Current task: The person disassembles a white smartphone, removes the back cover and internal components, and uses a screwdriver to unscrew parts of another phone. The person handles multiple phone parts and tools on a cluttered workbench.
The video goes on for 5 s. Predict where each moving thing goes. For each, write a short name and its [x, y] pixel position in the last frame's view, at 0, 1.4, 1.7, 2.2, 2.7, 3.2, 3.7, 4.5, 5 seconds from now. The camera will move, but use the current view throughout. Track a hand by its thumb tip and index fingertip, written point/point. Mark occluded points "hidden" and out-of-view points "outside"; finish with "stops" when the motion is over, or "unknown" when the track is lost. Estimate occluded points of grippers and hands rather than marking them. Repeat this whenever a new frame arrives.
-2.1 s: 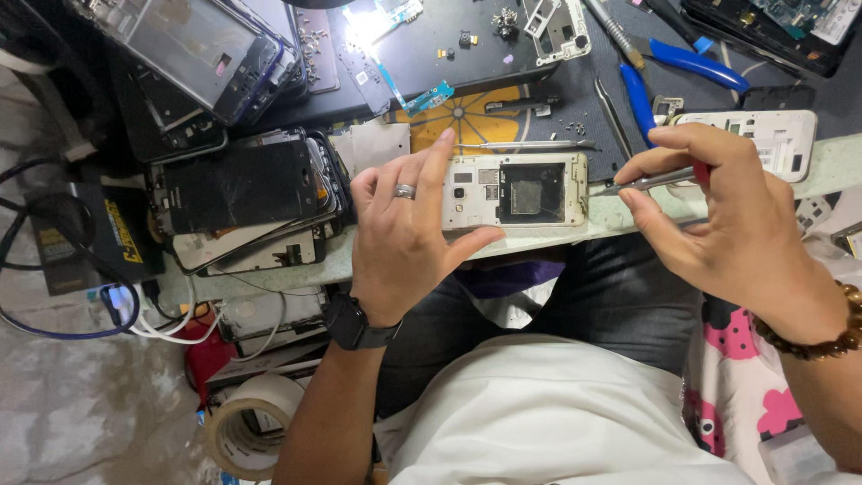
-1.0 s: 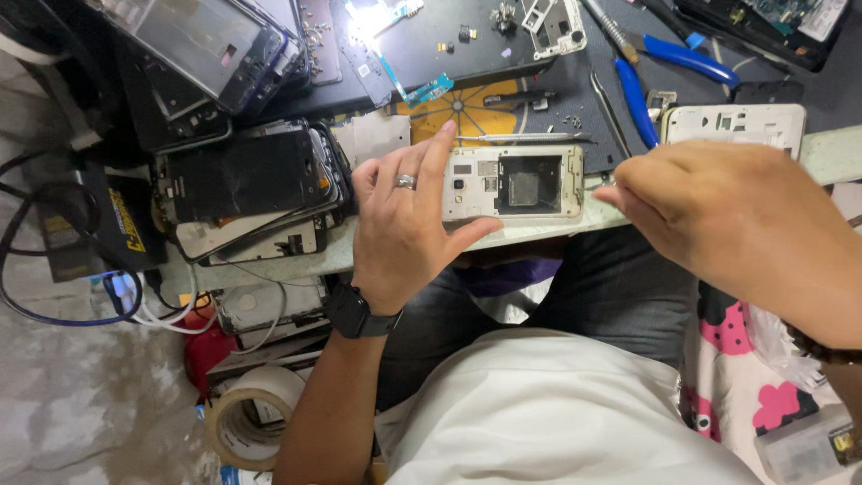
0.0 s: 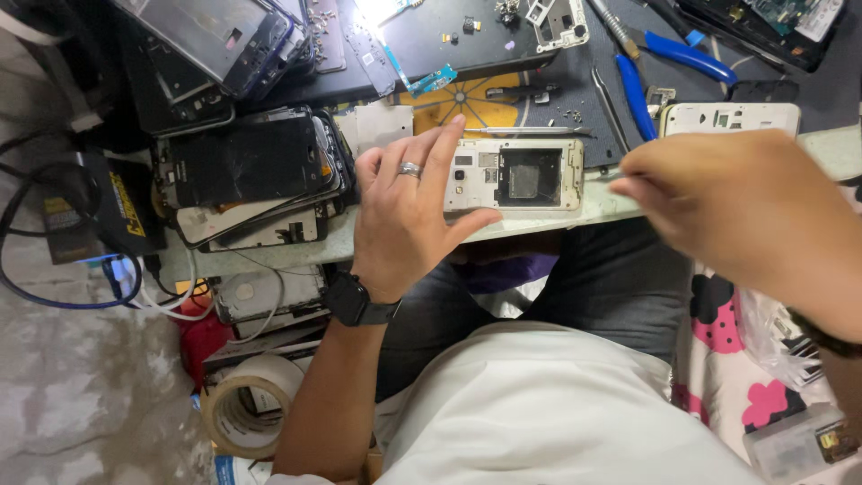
silver precision screwdriver with red cap: [630, 174] [696, 170] [667, 174] [649, 147] [636, 134] [613, 126] [594, 118] [605, 129] [613, 135]
left hand: [499, 220]/[457, 119] [571, 164]/[570, 134] [550, 233]/[546, 138] [528, 226]/[513, 149] [527, 225]/[511, 149] [526, 227]/[510, 150] [525, 227]/[509, 151] [536, 205]/[518, 154] [552, 167]/[548, 158]
right hand: [618, 192]/[634, 180] [711, 176]/[712, 168] [656, 177]/[697, 155] [627, 140]/[667, 114] [610, 146]/[621, 122] [593, 137]/[599, 126] [578, 137]/[583, 117] [593, 159]/[590, 119] [606, 155]/[598, 133]

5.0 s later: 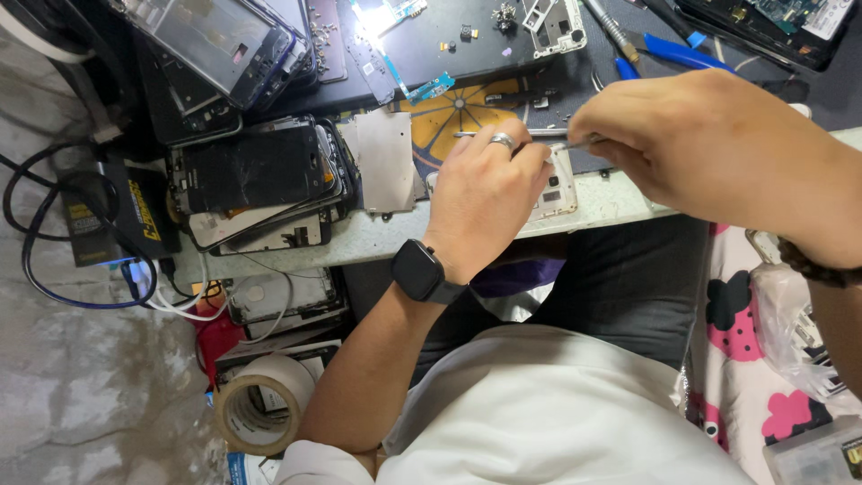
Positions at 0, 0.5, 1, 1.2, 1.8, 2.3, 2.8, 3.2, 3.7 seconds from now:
silver precision screwdriver with red cap: [598, 139] [647, 135] [682, 145] [663, 159] [662, 164] [653, 164] [637, 176] [626, 179] [616, 176]
left hand: [545, 171]/[541, 163] [558, 153]/[547, 153] [559, 144]/[553, 148] [560, 146]/[552, 149] [538, 114]/[531, 106] [517, 118]/[522, 112] [523, 229]/[513, 168] stops
right hand: [593, 158]/[584, 137] [634, 151]/[624, 125] [664, 164]/[666, 132] [657, 170]/[656, 150] [667, 169]/[668, 157] [646, 172]/[645, 155] [631, 187]/[628, 171] [629, 196]/[626, 183] [601, 194]/[614, 174]

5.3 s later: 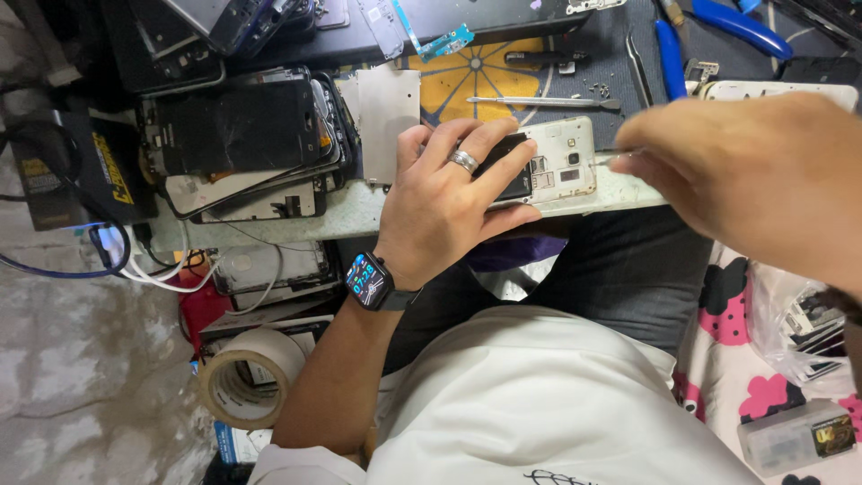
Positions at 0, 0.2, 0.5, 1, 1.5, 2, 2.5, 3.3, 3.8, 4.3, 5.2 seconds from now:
white smartphone with exposed black battery bay: [520, 166] [520, 165] [521, 164] [525, 161] [524, 150] stops
silver precision screwdriver with red cap: [638, 151] [639, 152] [648, 163] [674, 169] [662, 175] [605, 125] [586, 179] [574, 184] [542, 187] [548, 188] [556, 180]
left hand: [534, 212]/[530, 145] [534, 214]/[530, 147] [535, 212]/[529, 145] [552, 203]/[553, 136] [527, 196]/[521, 114] [527, 201]/[507, 103] [525, 200]/[505, 101] [528, 199]/[507, 99] [522, 199]/[501, 100] [523, 198]/[503, 99] [534, 189]/[523, 183]
right hand: [628, 176]/[620, 149] [634, 174]/[623, 148] [640, 176]/[632, 148] [666, 179]/[675, 160] [648, 188]/[653, 165] [602, 140]/[605, 119] [588, 194]/[594, 176] [576, 197]/[593, 187] [565, 206]/[571, 195] [564, 206]/[587, 194] [577, 207]/[554, 176]

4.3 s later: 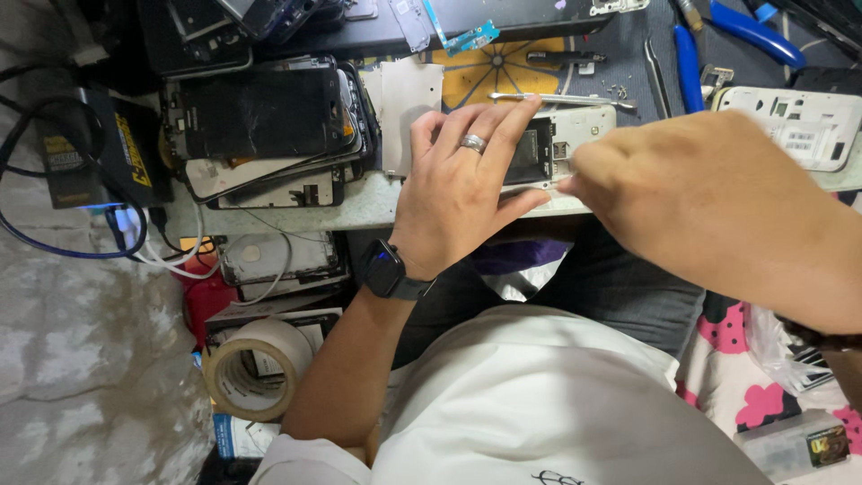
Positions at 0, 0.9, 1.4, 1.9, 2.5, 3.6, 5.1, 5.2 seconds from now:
white smartphone with exposed black battery bay: [540, 148] [540, 146] [543, 147] [543, 146] [544, 150] [573, 146] [555, 156] [555, 152]
silver precision screwdriver with red cap: [572, 186] [583, 178] [583, 179] [597, 180] [716, 167] [734, 186] [761, 148] [725, 167]
left hand: [544, 196]/[532, 95] [556, 187]/[545, 181] [557, 185]/[548, 182] [559, 188]/[546, 187] [555, 179]/[547, 184] [572, 163]/[582, 153] [565, 203]/[571, 144] [564, 200]/[570, 144]
right hand: [588, 204]/[612, 192] [603, 205]/[581, 173] [609, 200]/[587, 170] [610, 205]/[599, 177] [718, 167]/[753, 164] [732, 187]/[755, 186] [734, 166]/[770, 128] [680, 179]/[694, 152]

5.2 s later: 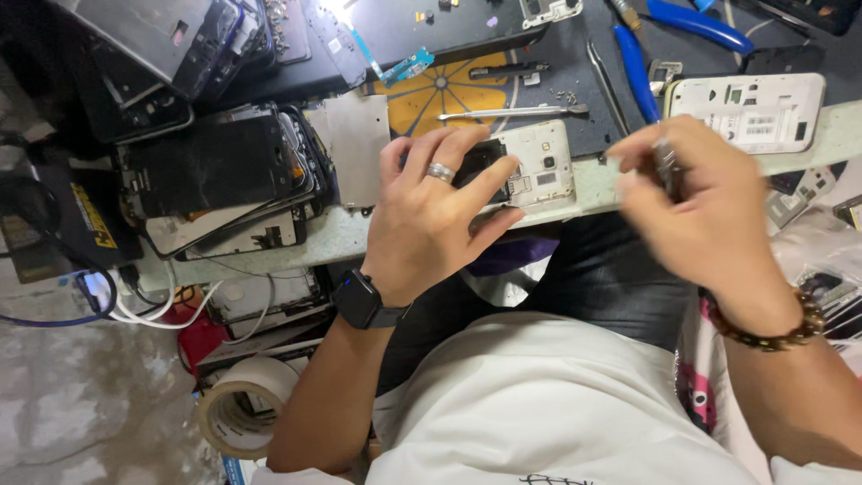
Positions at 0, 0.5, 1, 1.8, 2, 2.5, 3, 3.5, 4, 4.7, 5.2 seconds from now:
silver precision screwdriver with red cap: [667, 164] [592, 155] [576, 174] [616, 147] [606, 164] [590, 166] [618, 148] [642, 175] [642, 169] [623, 166] [625, 165]
left hand: [516, 214]/[510, 161] [509, 214]/[498, 147] [512, 218]/[481, 117] [511, 219]/[485, 120] [511, 219]/[485, 120] [508, 222]/[485, 127] [511, 221]/[490, 135] [525, 217]/[544, 177] [536, 205]/[560, 173] [538, 205]/[568, 174] [536, 211]/[570, 173]
right hand: [626, 180]/[634, 153] [568, 171]/[581, 162] [571, 183]/[577, 170] [596, 169]/[596, 151] [578, 181]/[587, 167] [575, 172]/[580, 161] [604, 161]/[604, 128] [641, 180]/[634, 155] [628, 173]/[640, 154] [604, 192]/[619, 159] [608, 178]/[617, 160]

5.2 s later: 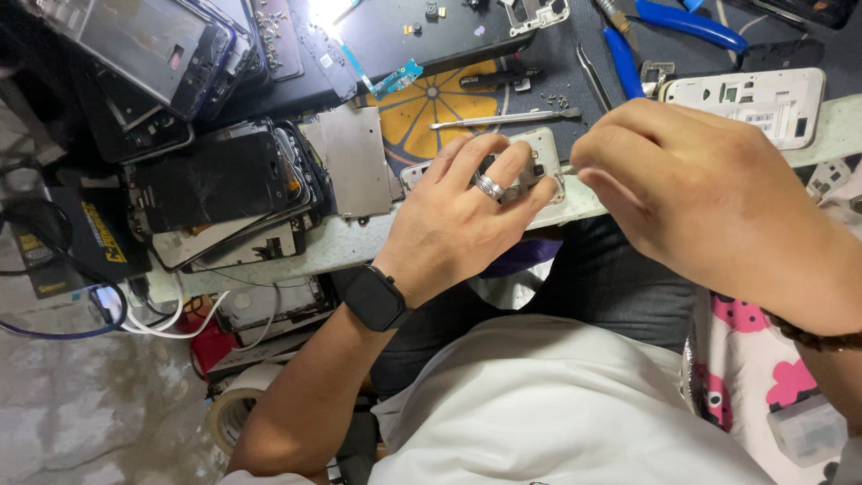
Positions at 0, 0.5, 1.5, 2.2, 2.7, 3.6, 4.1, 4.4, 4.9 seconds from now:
silver precision screwdriver with red cap: [601, 167] [606, 169] [622, 165] [622, 161] [610, 166] [607, 167] [611, 169] [672, 153] [627, 96]
left hand: [521, 214]/[551, 176] [522, 217]/[551, 176] [523, 217]/[550, 176] [523, 213]/[549, 178] [524, 213]/[550, 178] [520, 213]/[547, 183] [515, 213]/[545, 181] [519, 216]/[542, 183] [501, 230]/[487, 171]
right hand: [586, 181]/[592, 163] [598, 181]/[603, 165] [602, 175]/[605, 158] [595, 173]/[608, 152] [597, 181]/[601, 161] [596, 186]/[596, 163] [605, 189]/[606, 166] [668, 164]/[679, 154] [637, 118]/[635, 112]

